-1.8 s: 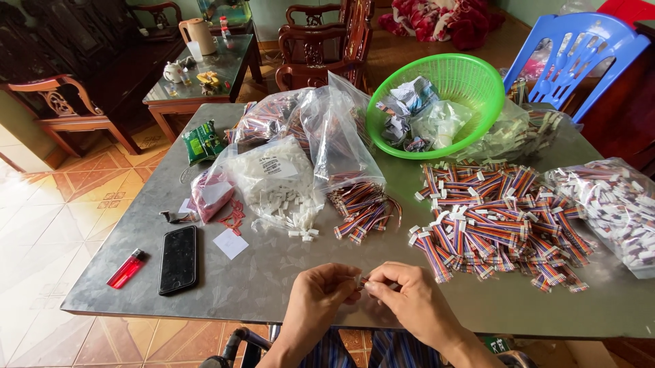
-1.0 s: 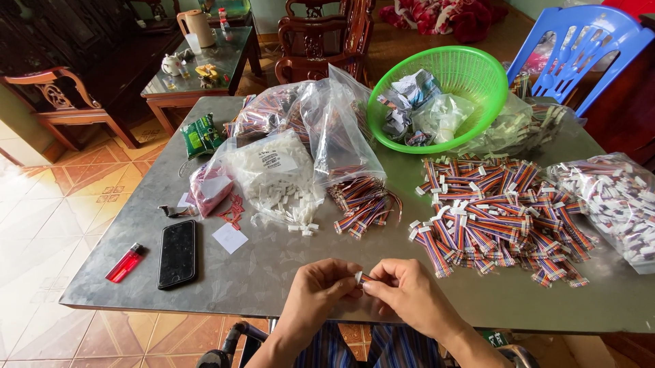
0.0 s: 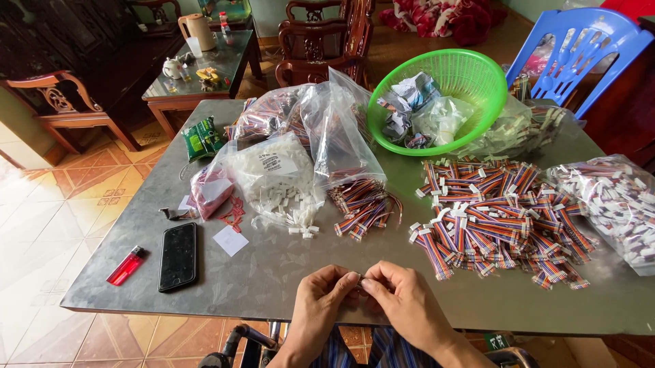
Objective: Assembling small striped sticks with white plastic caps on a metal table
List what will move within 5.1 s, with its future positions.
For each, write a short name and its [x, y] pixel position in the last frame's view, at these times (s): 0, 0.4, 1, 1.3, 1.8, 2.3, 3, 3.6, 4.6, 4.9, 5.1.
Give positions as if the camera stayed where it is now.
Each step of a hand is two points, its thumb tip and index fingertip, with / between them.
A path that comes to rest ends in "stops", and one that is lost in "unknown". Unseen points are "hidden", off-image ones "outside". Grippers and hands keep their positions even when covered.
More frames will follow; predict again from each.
striped ribbon cable: [366, 284] [369, 281] [368, 281] [372, 279] [402, 261] [415, 250] [418, 256] stops
striped ribbon cable: hidden hidden hidden [353, 221] [352, 222] [345, 225] [372, 263] [373, 284] [377, 308] [362, 282] [371, 273]
small white plastic cap: [361, 277] [363, 274] [362, 274] [365, 271] [388, 252] [402, 243] [409, 242] stops
left hand: [357, 275]/[360, 286] [357, 269]/[358, 288] [356, 267]/[355, 284] [362, 271]/[358, 287] [353, 222]/[346, 229] [328, 229]/[339, 220] [369, 286]/[361, 251] [369, 305]/[363, 254] [372, 278]/[364, 288] [356, 266]/[350, 280] [360, 267]/[355, 265]
right hand: [361, 282]/[361, 295] [364, 282]/[364, 293] [363, 282]/[369, 293] [362, 278]/[362, 294] [390, 259]/[390, 272] [405, 249]/[410, 261] [361, 277]/[363, 282] [367, 272]/[370, 275] [363, 292]/[373, 305] [358, 281]/[356, 288] [367, 273]/[364, 281]

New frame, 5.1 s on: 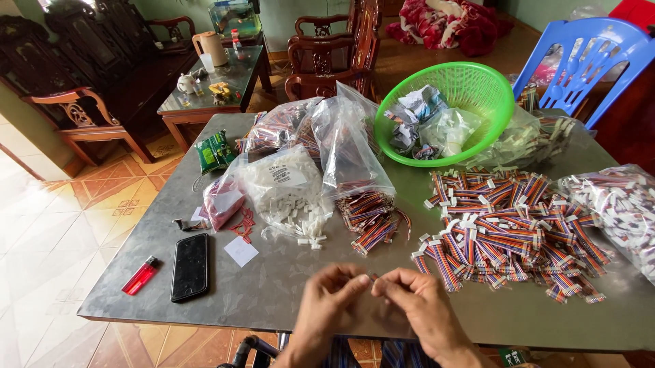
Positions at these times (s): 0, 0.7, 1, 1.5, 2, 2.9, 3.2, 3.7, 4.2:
small white plastic cap: hidden [352, 270] [365, 282] [367, 285] [373, 292] [370, 291] stops
left hand: [368, 279]/[363, 276] [349, 271]/[354, 272] [362, 280]/[365, 274] [363, 283]/[369, 278] [371, 296]/[374, 285] [366, 293]/[370, 287] [367, 293]/[371, 288] [362, 284]/[369, 277] [366, 286]/[369, 297]
right hand: [375, 284]/[372, 292] [378, 283]/[382, 297] [375, 289]/[372, 298] [377, 290]/[379, 302] [377, 294]/[379, 306] [375, 293]/[382, 310] [374, 298]/[379, 309] [376, 292]/[375, 305] [371, 294]/[370, 304]

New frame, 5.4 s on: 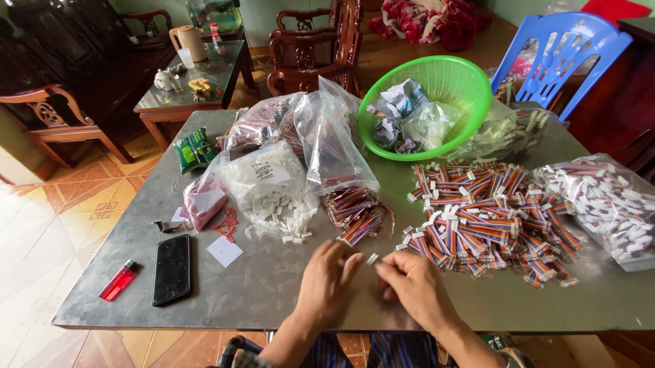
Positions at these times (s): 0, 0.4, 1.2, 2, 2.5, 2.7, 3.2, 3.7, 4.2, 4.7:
striped ribbon cable: [383, 266] [406, 258] [424, 266] stops
striped ribbon cable: [357, 231] [351, 228] [369, 267] [355, 315] [366, 316] [369, 314] [380, 289] [378, 291] [380, 285] [375, 279]
small white plastic cap: [372, 259] [392, 250] [405, 247] [405, 247] [405, 247] [405, 247] hidden hidden hidden hidden
left hand: [360, 255]/[354, 260] [343, 231]/[342, 242] [366, 284]/[356, 256] [354, 289]/[351, 291] [363, 291]/[358, 294] [363, 285]/[358, 294] [334, 261]/[328, 254] [311, 240]/[309, 243] [326, 257]/[333, 250] [354, 280]/[352, 278]
right hand: [376, 267]/[379, 285] [395, 258]/[397, 269] [362, 281]/[364, 284] [352, 299]/[351, 306] [358, 298]/[361, 312] [356, 296]/[371, 313] [366, 280]/[367, 290] [363, 283]/[368, 296] [366, 277]/[368, 289] [365, 276]/[361, 285]

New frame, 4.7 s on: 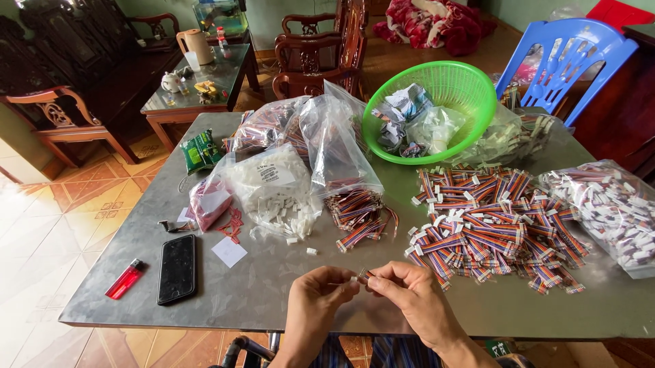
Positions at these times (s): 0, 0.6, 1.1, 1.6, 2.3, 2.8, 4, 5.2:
striped ribbon cable: [379, 283] [372, 287] [374, 289] [374, 294] [376, 294] [374, 295] [371, 292] [366, 292]
small white plastic cap: [355, 280] [356, 281] [357, 283] [362, 291] [363, 292] [364, 292] [359, 287] [362, 285]
left hand: [358, 284]/[356, 281] [351, 280]/[356, 274] [354, 282]/[358, 277] [358, 289]/[362, 286] [359, 294]/[362, 286] [362, 292]/[364, 285] [357, 289]/[361, 283] [358, 281]/[357, 296]
right hand: [369, 280]/[364, 289] [367, 289]/[363, 298] [368, 290]/[366, 298] [370, 293]/[376, 312] [371, 297]/[374, 312] [370, 296]/[378, 311] [363, 297]/[370, 309] [362, 292]/[364, 304]

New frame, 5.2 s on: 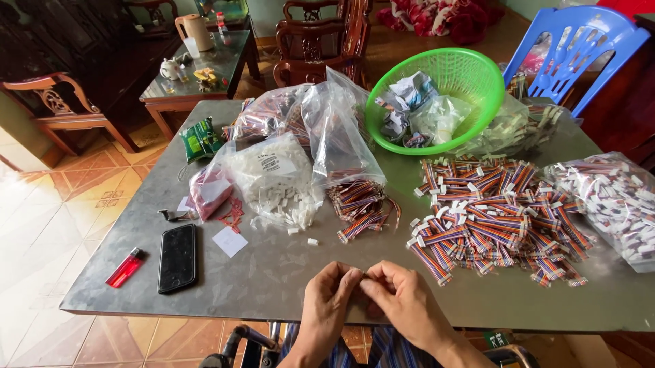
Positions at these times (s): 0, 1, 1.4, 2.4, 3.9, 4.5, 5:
striped ribbon cable: [366, 281] [432, 249] [429, 250] [435, 265] stops
striped ribbon cable: [357, 227] [357, 224] [361, 231] [359, 257] [368, 311] [384, 313] [365, 280]
left hand: [358, 271]/[357, 285] [335, 232]/[346, 229] [351, 246]/[350, 244] [350, 277]/[347, 249] [362, 281]/[358, 284] [372, 282]/[369, 288] [356, 268]/[356, 282]
right hand: [362, 282]/[364, 294] [414, 253]/[421, 247] [411, 254]/[417, 248] [374, 238]/[366, 223] [358, 293]/[352, 296] [365, 293]/[383, 308] [361, 277]/[359, 289]

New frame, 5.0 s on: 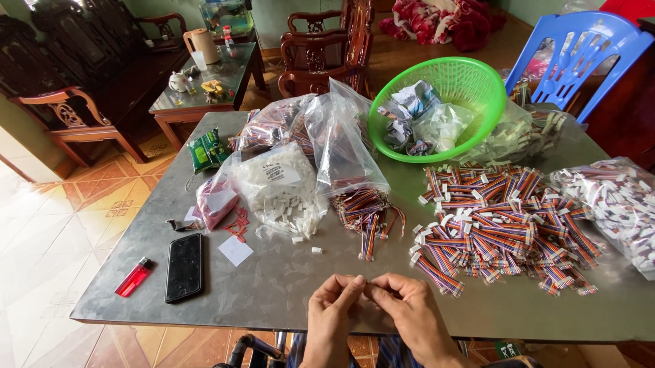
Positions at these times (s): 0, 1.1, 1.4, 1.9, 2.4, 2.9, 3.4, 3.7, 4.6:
striped ribbon cable: [368, 290] [379, 288] [380, 290] [381, 292] [380, 294] [380, 294] [380, 293] [382, 294] [373, 294]
small white plastic cap: [317, 249] [361, 280] [363, 284] [367, 289] [368, 293] [367, 292] stops
left hand: [360, 278]/[360, 292] [358, 278]/[365, 273] [361, 280]/[367, 277] [363, 286]/[368, 284] [365, 290]/[368, 287] [366, 292]/[368, 288] [365, 290]/[369, 286] [366, 291]/[372, 289] [361, 281]/[362, 301]
right hand: [366, 287]/[364, 300] [373, 287]/[374, 300] [373, 290]/[374, 300] [375, 292]/[383, 311] [372, 295]/[376, 306] [373, 294]/[380, 310] [375, 298]/[381, 310] [373, 299]/[379, 311] [368, 292]/[370, 305]

